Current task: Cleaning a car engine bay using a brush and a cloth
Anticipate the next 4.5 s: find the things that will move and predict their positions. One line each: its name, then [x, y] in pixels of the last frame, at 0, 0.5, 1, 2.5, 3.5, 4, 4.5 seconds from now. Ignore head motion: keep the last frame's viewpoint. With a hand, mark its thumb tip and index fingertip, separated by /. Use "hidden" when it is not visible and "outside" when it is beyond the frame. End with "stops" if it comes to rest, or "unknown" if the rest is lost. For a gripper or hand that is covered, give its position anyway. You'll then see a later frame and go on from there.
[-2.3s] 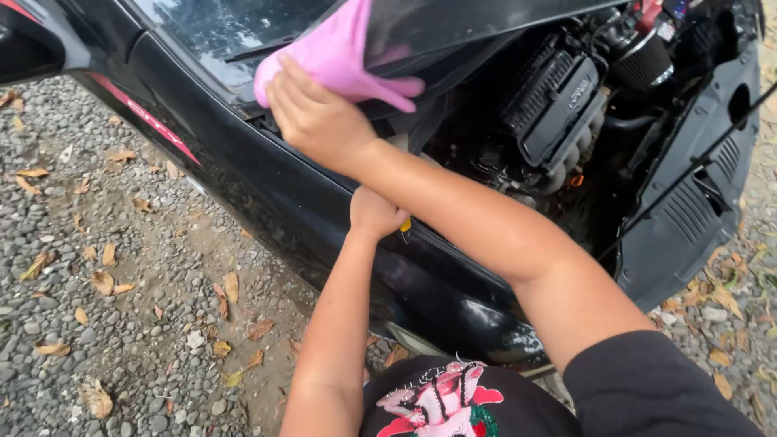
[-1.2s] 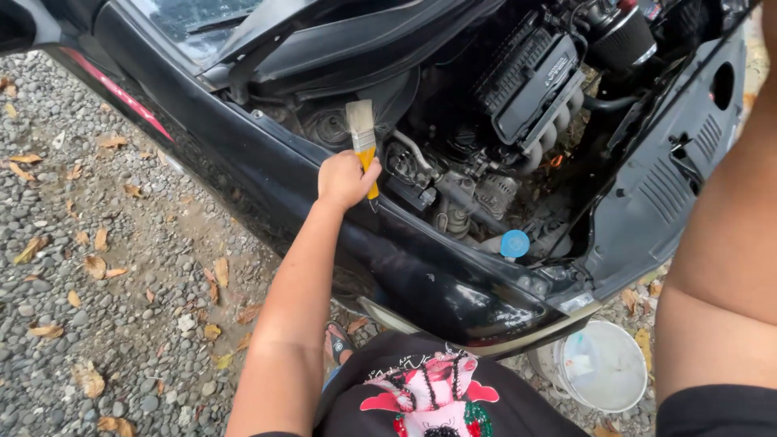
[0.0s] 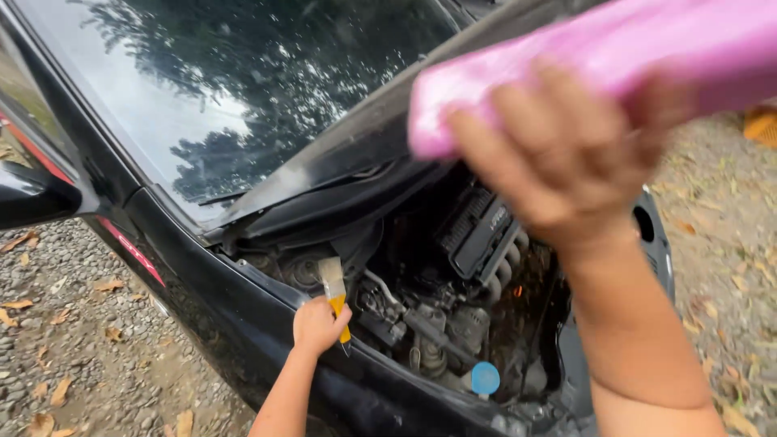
pink cleaning cloth: [595, 58] hidden hidden [401, 368] [264, 274] [375, 351] [404, 361]
yellow-handled paintbrush: [336, 300] [332, 304] [334, 309] [277, 333] [279, 343] [274, 343] [374, 345]
left hand: [346, 306]/[327, 320] [342, 309]/[323, 324] [346, 311]/[331, 319] [295, 330]/[309, 349] [298, 342]/[293, 351] [288, 341]/[305, 351] [384, 350]/[381, 345]

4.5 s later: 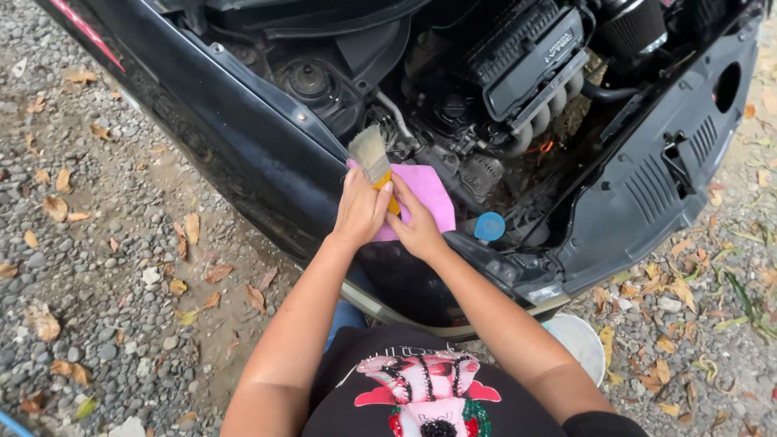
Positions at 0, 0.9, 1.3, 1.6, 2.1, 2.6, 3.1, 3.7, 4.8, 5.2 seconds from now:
pink cleaning cloth: [410, 199] [361, 172] [335, 145] [295, 122] [294, 124] [288, 126] [292, 130] [294, 127] [296, 138] [299, 140]
yellow-handled paintbrush: [380, 177] [423, 153] [414, 164] [398, 140] [295, 55] [263, 53] [239, 33] [229, 20] [255, 56] [268, 71]
left hand: [390, 185]/[387, 179] [351, 163]/[344, 143] [315, 143]/[294, 118] [279, 142]/[243, 122] [298, 148]/[268, 132] [293, 146]/[265, 130] [294, 149]/[270, 133] [292, 150]/[269, 135] [294, 155]/[284, 138] [291, 159]/[286, 161]
right hand: [382, 211]/[390, 169] [437, 184]/[431, 161] [425, 196]/[427, 173] [417, 172]/[413, 148] [314, 64]/[313, 41] [286, 57]/[286, 44] [264, 45]/[253, 28] [246, 24]/[243, 16] [273, 61]/[267, 55] [285, 64]/[283, 64]

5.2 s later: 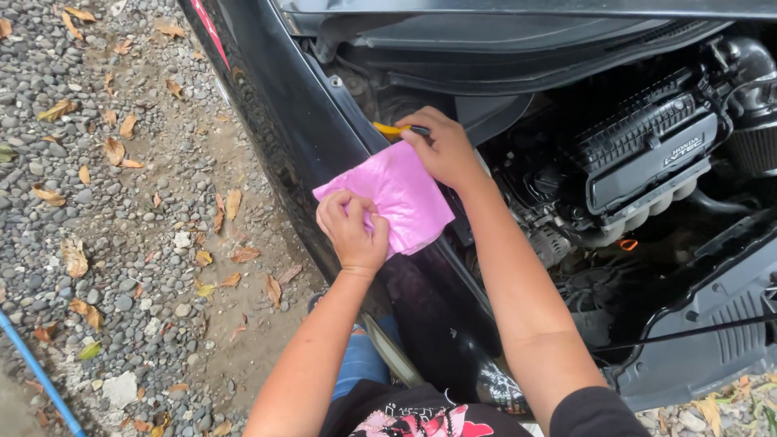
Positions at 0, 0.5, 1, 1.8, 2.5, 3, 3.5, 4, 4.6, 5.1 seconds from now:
pink cleaning cloth: [388, 200] [391, 198] [390, 198] [393, 198] [390, 197] [388, 198] [389, 201] [387, 201] [394, 229] [393, 228]
yellow-handled paintbrush: [384, 129] [414, 117] [397, 110] [399, 112] [428, 118] [390, 123] [402, 115] [423, 136] [406, 149] [429, 157]
left hand: [375, 217]/[370, 219] [374, 217]/[369, 216] [375, 217]/[370, 217] [376, 219]/[370, 215] [375, 218]/[369, 218] [375, 221]/[371, 215] [375, 221]/[371, 214] [370, 222]/[371, 191] [367, 226]/[374, 225] [366, 227]/[374, 225]
right hand: [404, 128]/[401, 125] [432, 104]/[430, 102] [408, 101]/[410, 99] [418, 104]/[411, 103] [438, 124]/[449, 120] [393, 115]/[398, 112] [406, 112]/[407, 109] [421, 122]/[427, 121] [413, 141]/[414, 137] [429, 148]/[432, 139]

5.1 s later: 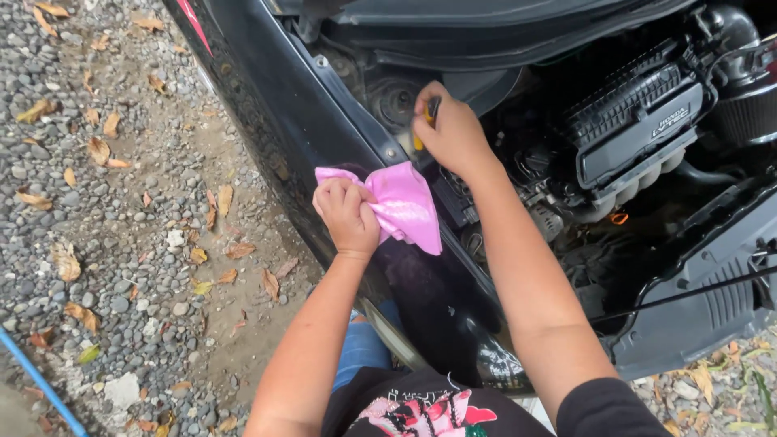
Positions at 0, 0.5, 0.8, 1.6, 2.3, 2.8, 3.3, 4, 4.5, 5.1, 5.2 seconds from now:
yellow-handled paintbrush: [421, 131] [372, 89] [361, 94] [364, 93] [377, 95] [480, 123] [460, 144] [378, 99] [507, 127] [467, 154] [452, 139]
right hand: [421, 122]/[423, 112] [380, 96]/[383, 90] [352, 100]/[354, 91] [367, 100]/[360, 100] [385, 93]/[390, 85] [474, 115]/[478, 110] [471, 126]/[476, 122] [374, 86]/[386, 83] [507, 134]/[519, 121] [482, 144]/[492, 145] [471, 140]/[482, 142]

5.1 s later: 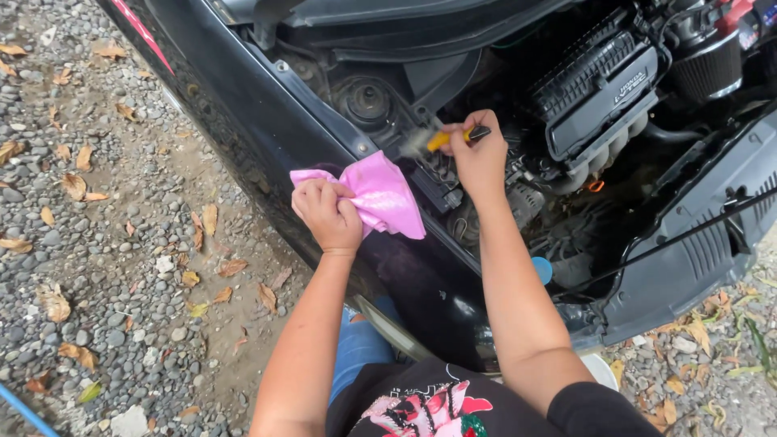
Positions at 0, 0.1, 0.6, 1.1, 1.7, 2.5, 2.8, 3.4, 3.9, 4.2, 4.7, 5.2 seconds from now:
yellow-handled paintbrush: [438, 141] [422, 127] [405, 99] [342, 77] [342, 80] [341, 83] [372, 88] [435, 98] [429, 127] [424, 101] [335, 87] [406, 95]
right hand: [452, 129]/[461, 129] [440, 126]/[452, 127] [419, 117]/[414, 112] [362, 76]/[347, 72] [383, 90]/[363, 83] [358, 85]/[352, 82] [372, 81]/[370, 76] [443, 92]/[445, 90] [434, 117]/[440, 115] [442, 114]/[437, 104] [351, 92]/[341, 89] [422, 109]/[419, 99]

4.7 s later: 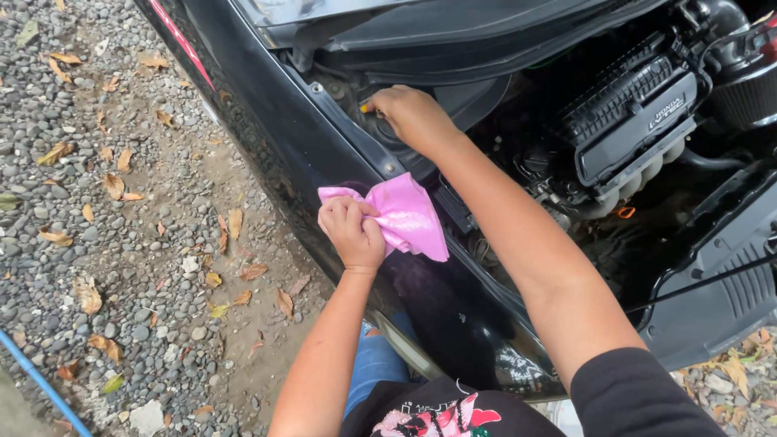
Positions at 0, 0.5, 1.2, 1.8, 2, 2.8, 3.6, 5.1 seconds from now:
yellow-handled paintbrush: [367, 108] [436, 118] [440, 124] [490, 184] [454, 169] [479, 162] [409, 112] [435, 178]
left hand: [364, 218]/[372, 220] [363, 216]/[371, 219] [362, 214]/[371, 217] [363, 216]/[370, 218] [364, 216]/[370, 219] [369, 214]/[369, 218] [371, 217]/[371, 221] [382, 208]/[369, 214]
right hand: [382, 114]/[372, 110] [451, 132]/[449, 122] [446, 137]/[449, 129] [495, 183]/[503, 175] [470, 175]/[479, 164] [483, 163]/[494, 160] [418, 116]/[427, 108] [455, 183]/[454, 172]

